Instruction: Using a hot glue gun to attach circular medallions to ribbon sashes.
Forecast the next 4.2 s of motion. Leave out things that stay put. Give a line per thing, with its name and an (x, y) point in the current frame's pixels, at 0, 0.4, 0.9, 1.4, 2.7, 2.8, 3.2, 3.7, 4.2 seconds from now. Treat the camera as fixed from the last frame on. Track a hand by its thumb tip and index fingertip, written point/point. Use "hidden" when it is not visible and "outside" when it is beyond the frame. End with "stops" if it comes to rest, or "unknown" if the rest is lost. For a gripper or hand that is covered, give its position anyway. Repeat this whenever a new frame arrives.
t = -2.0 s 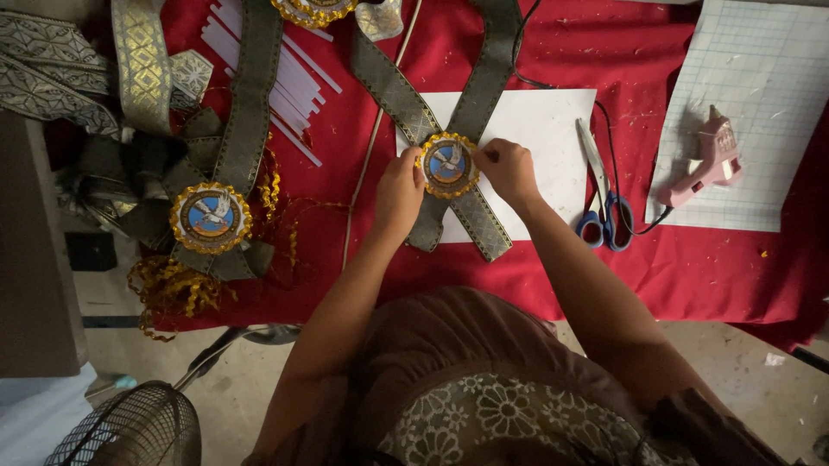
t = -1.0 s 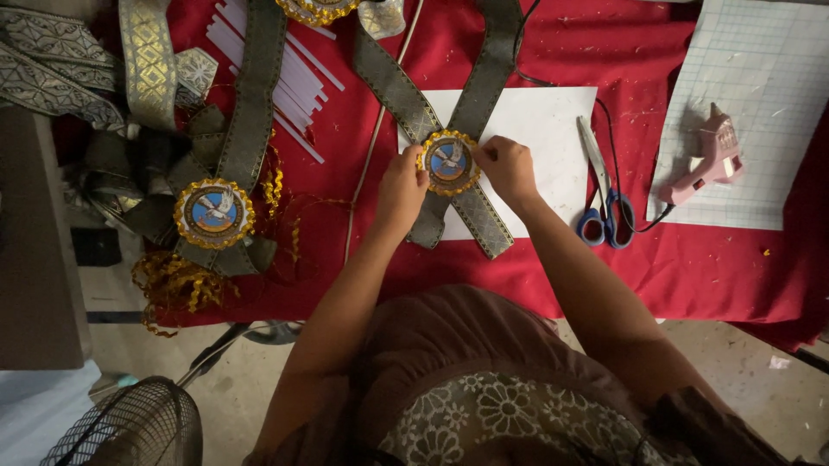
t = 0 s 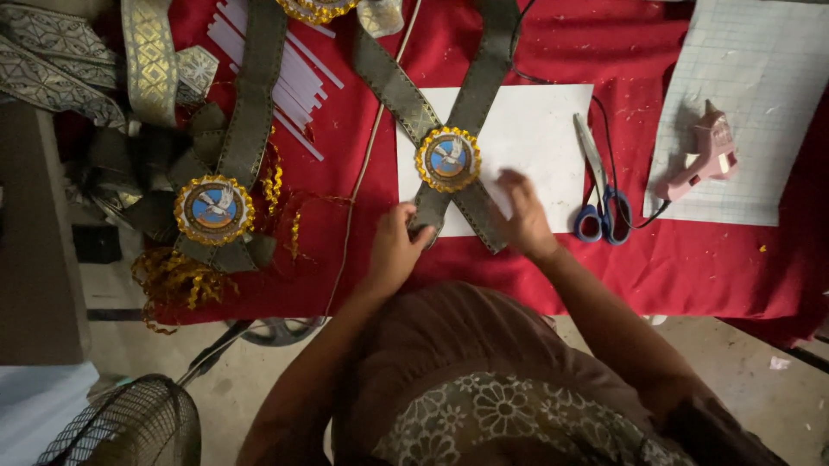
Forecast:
dark green ribbon sash with gold-rimmed dove medallion: (448, 159) (435, 163) (440, 176) stops
left hand: (429, 227)/(412, 208) (397, 232)/(385, 217) (452, 185)/(446, 159) (471, 184)/(461, 144) (462, 192)/(458, 154) (464, 192)/(458, 154) (471, 208)/(463, 164) (472, 215)/(462, 171) (470, 221)/(458, 173)
right hand: (493, 200)/(498, 180) (457, 237)/(455, 224) (490, 174)/(486, 178) (541, 165)/(533, 174) (508, 188)/(506, 185) (561, 180)/(566, 175) (768, 167)/(763, 165) (488, 145)/(482, 139) (455, 152)/(443, 144)

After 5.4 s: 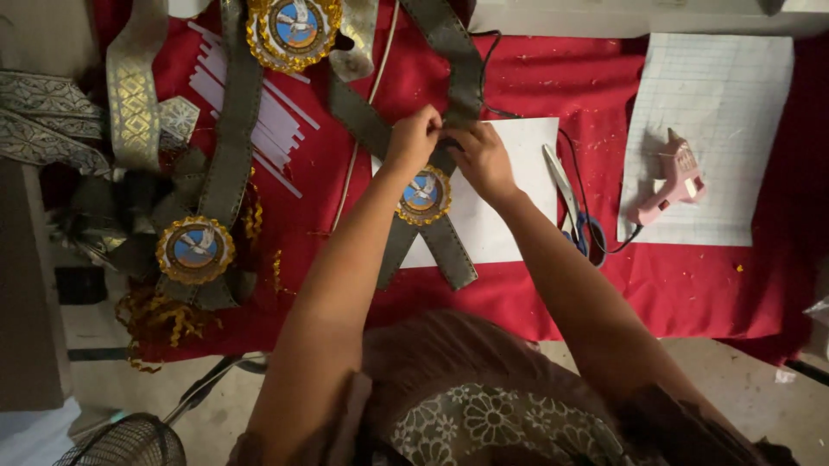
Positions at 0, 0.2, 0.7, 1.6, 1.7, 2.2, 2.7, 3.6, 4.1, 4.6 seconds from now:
dark green ribbon sash with gold-rimmed dove medallion: (421, 194) (421, 186) (427, 181) (427, 180) (427, 180) (427, 180) (415, 163) (413, 181) (386, 172) (406, 180)
left hand: (442, 130)/(437, 122) (424, 130)/(426, 124) (446, 213)/(441, 182) (425, 184)/(420, 167) (409, 181)/(401, 169) (402, 164)/(391, 163) (393, 144)/(388, 133) (397, 180)/(399, 182) (371, 177)/(375, 180) (394, 187)/(405, 190)
right hand: (455, 150)/(452, 133) (449, 137)/(449, 133) (470, 136)/(472, 136) (493, 149)/(481, 138) (534, 150)/(529, 141) (518, 215)/(518, 212) (452, 186)/(454, 175) (442, 177)/(438, 186) (508, 172)/(503, 179) (460, 186)/(455, 182)

